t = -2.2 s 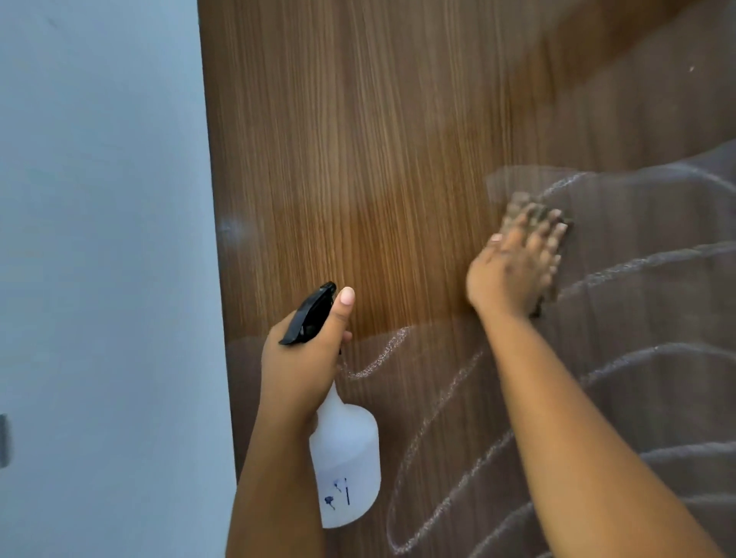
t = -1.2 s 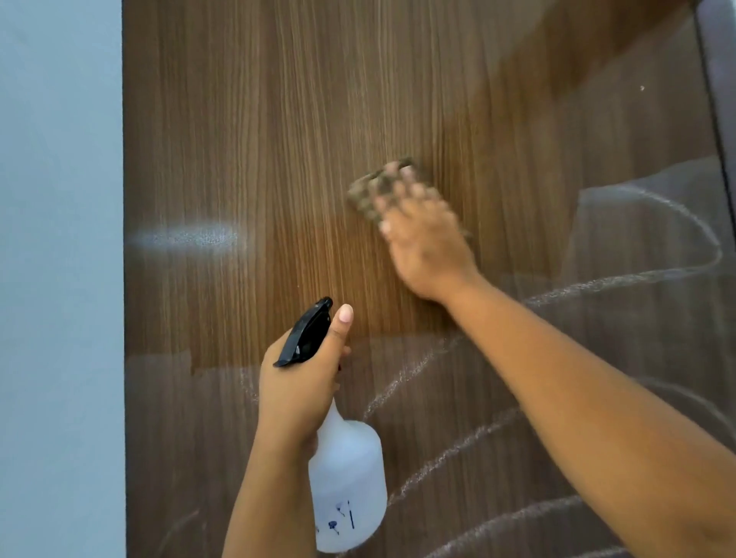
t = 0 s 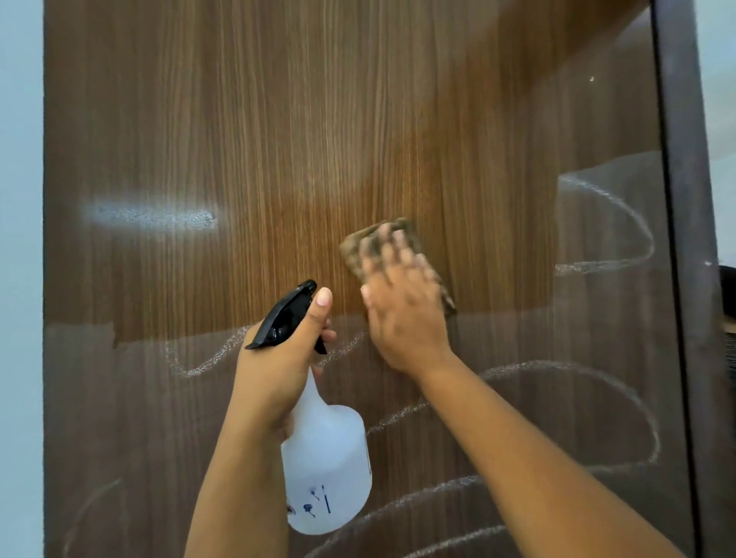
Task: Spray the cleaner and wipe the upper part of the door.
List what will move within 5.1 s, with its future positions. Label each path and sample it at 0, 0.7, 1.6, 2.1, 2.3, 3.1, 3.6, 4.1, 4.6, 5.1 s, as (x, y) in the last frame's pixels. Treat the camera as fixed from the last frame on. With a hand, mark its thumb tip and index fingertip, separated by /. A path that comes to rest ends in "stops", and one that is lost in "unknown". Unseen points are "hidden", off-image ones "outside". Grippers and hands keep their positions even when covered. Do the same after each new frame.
white spray bottle with black trigger: (316, 420) (359, 399) (520, 391) (559, 392) (554, 414) (532, 426) (544, 434) (547, 446) (539, 473) (529, 531)
brown striped cloth: (388, 251) (416, 230) (574, 139) (509, 176) (630, 149) (578, 247) (609, 263) (609, 289) (562, 336) (647, 354)
left hand: (323, 292)/(329, 319) (367, 281)/(368, 294) (541, 292)/(508, 313) (571, 296)/(526, 318) (568, 313)/(518, 339) (562, 311)/(492, 343) (554, 315)/(511, 334) (561, 330)/(512, 344) (578, 366)/(508, 388) (552, 415)/(506, 416)
right hand: (375, 286)/(374, 242) (408, 262)/(404, 221) (566, 163)/(569, 134) (507, 202)/(491, 168) (617, 169)/(626, 136) (560, 275)/(567, 235) (584, 285)/(597, 249) (590, 314)/(601, 276) (547, 368)/(553, 324) (621, 371)/(636, 346)

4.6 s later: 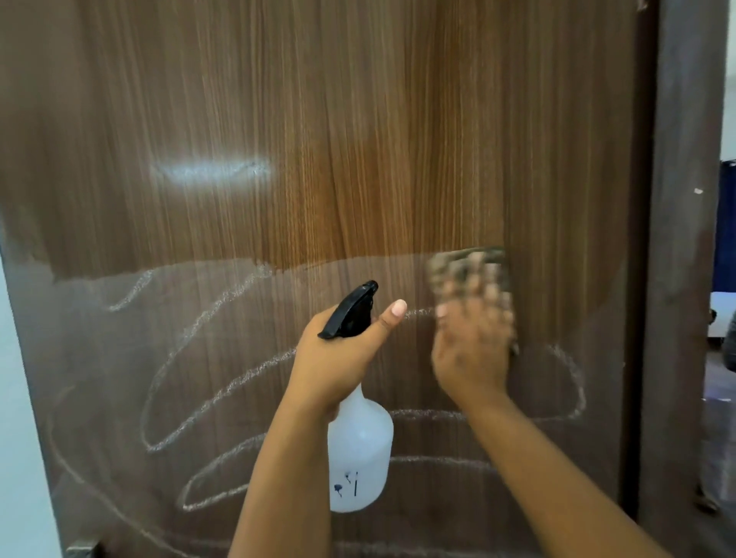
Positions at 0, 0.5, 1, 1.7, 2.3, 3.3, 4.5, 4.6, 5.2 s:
white spray bottle with black trigger: (355, 408) (346, 457) (344, 470) (335, 455) (317, 475) (243, 494) (141, 539) (132, 536) (33, 501)
brown striped cloth: (471, 280) (575, 302) (592, 300) (588, 324) (617, 273) (384, 284) (295, 209) (293, 213) (206, 256)
left hand: (399, 308)/(375, 330) (387, 356)/(373, 357) (399, 377)/(366, 395) (376, 359)/(361, 369) (369, 369)/(346, 384) (295, 378)/(272, 399) (196, 407)/(188, 421) (187, 405)/(178, 421) (104, 396)/(100, 411)
right hand: (452, 313)/(462, 266) (539, 319)/(569, 292) (565, 319)/(592, 287) (562, 352)/(573, 322) (597, 289)/(623, 260) (367, 324)/(363, 283) (288, 239)/(275, 211) (282, 243)/(269, 213) (207, 287)/(201, 259)

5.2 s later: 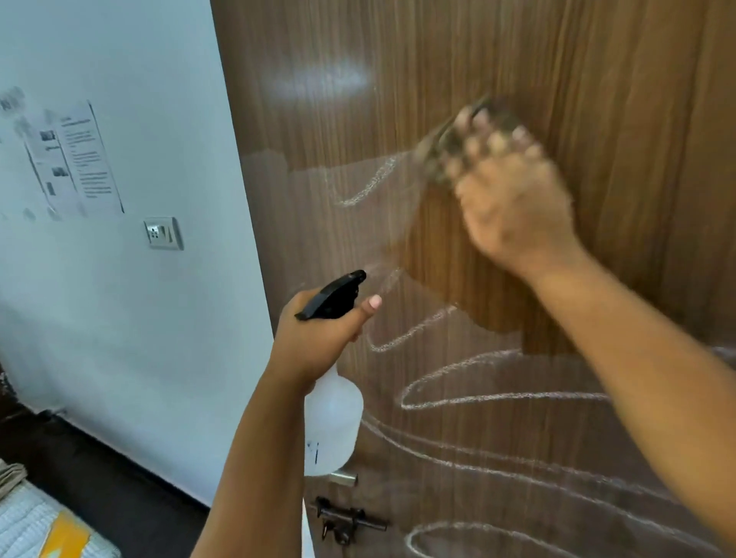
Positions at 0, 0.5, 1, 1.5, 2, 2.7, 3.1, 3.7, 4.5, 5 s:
white spray bottle with black trigger: (328, 388) (293, 358) (251, 342) (227, 340) (199, 345) (190, 359) (195, 370) (248, 386) (267, 394) (317, 400)
brown striped cloth: (468, 140) (453, 186) (405, 161) (359, 150) (302, 78) (223, 77) (269, 220) (563, 265) (418, 321) (401, 338)
left hand: (374, 296)/(359, 311) (328, 282)/(323, 289) (271, 260)/(274, 272) (246, 258)/(249, 274) (220, 257)/(225, 258) (221, 268)/(218, 273) (217, 280)/(217, 267) (271, 305)/(279, 330) (298, 322)/(302, 343) (363, 334)/(364, 347)
right hand: (467, 181)/(455, 147) (436, 218)/(439, 175) (401, 196)/(393, 151) (353, 192)/(346, 144) (307, 120)/(294, 77) (235, 109)/(216, 79) (255, 254)/(242, 213) (527, 287)/(579, 259) (407, 347)/(415, 310) (372, 370)/(366, 331)

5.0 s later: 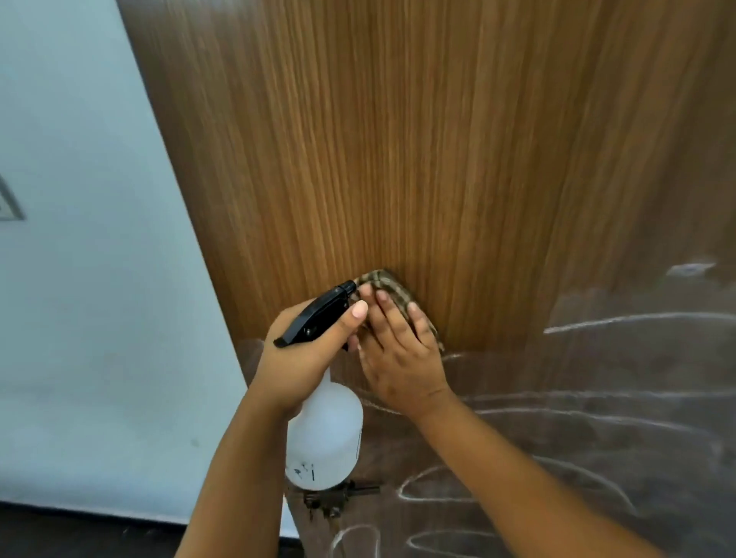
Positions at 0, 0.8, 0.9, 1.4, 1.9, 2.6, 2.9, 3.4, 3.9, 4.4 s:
white spray bottle with black trigger: (322, 396) (501, 375) (520, 372) (623, 379) (691, 380) (706, 378) (701, 392) (634, 431) (638, 409) (672, 427)
brown striped cloth: (391, 299) (513, 313) (599, 278) (709, 264) outside (715, 282) outside outside (724, 317) (681, 346)
left hand: (365, 303)/(366, 319) (548, 284)/(518, 307) (568, 273)/(534, 299) (674, 291)/(626, 312) outside/(683, 313) outside/(699, 316) outside/(707, 336) (685, 361)/(641, 375) (669, 335)/(630, 352) (714, 354)/(661, 369)
right hand: (358, 340)/(352, 297) (516, 349)/(497, 321) (586, 312)/(587, 274) (661, 296)/(692, 255) outside (684, 315)/(699, 276) outside outside (708, 340)/(710, 310) (653, 376)/(668, 341)

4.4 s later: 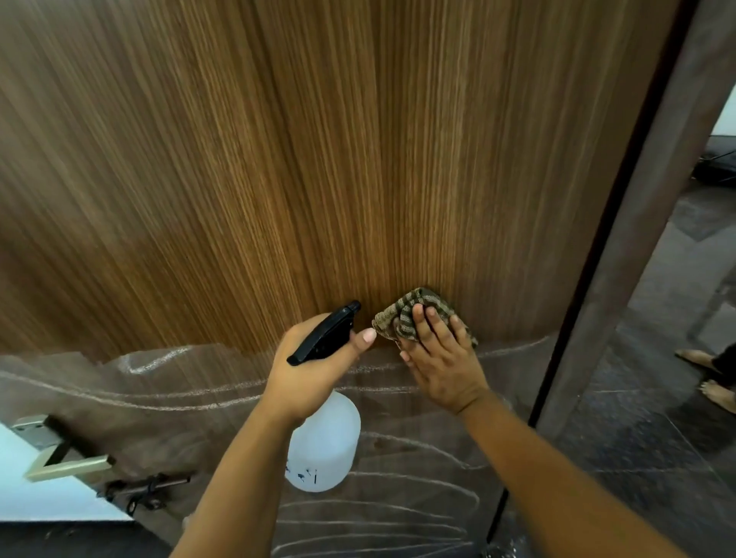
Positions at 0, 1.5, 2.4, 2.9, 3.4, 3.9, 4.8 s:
white spray bottle with black trigger: (325, 407) (226, 519) (55, 531) outside outside outside outside
brown striped cloth: (420, 318) (393, 320) (240, 355) (164, 353) (62, 364) outside (181, 391)
left hand: (370, 331)/(352, 348) (273, 423)/(246, 446) (119, 437)/(116, 449) (13, 416)/(29, 430) outside outside outside
right hand: (403, 349)/(397, 315) (353, 341)/(385, 307) (204, 378)/(231, 340) (139, 388)/(149, 345) (13, 411)/(33, 353) outside (165, 430)/(161, 389)

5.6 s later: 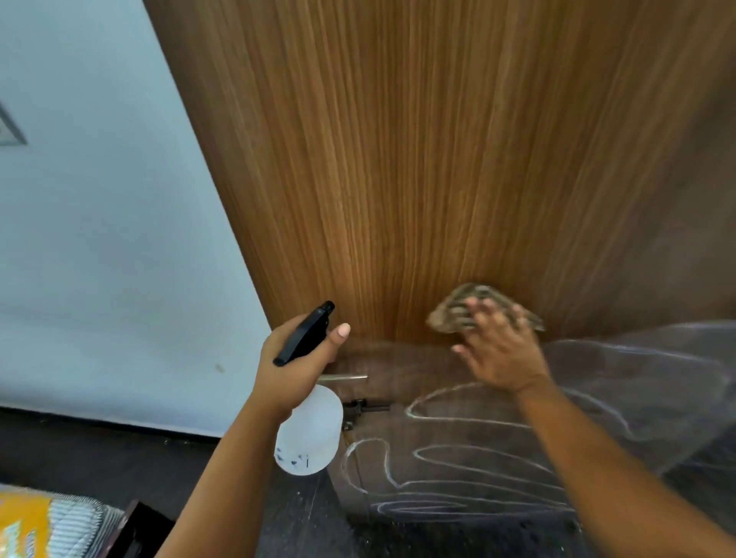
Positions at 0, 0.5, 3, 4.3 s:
white spray bottle with black trigger: (311, 400) (379, 397) (621, 437) (549, 479)
brown striped cloth: (480, 312) (469, 319) outside (662, 334)
left hand: (344, 324)/(333, 341) (421, 329)/(409, 343) (663, 379)/(625, 395) (572, 408)/(543, 429)
right hand: (458, 333)/(466, 314) (427, 339)/(466, 301) outside/(729, 342) (619, 359)/(653, 321)

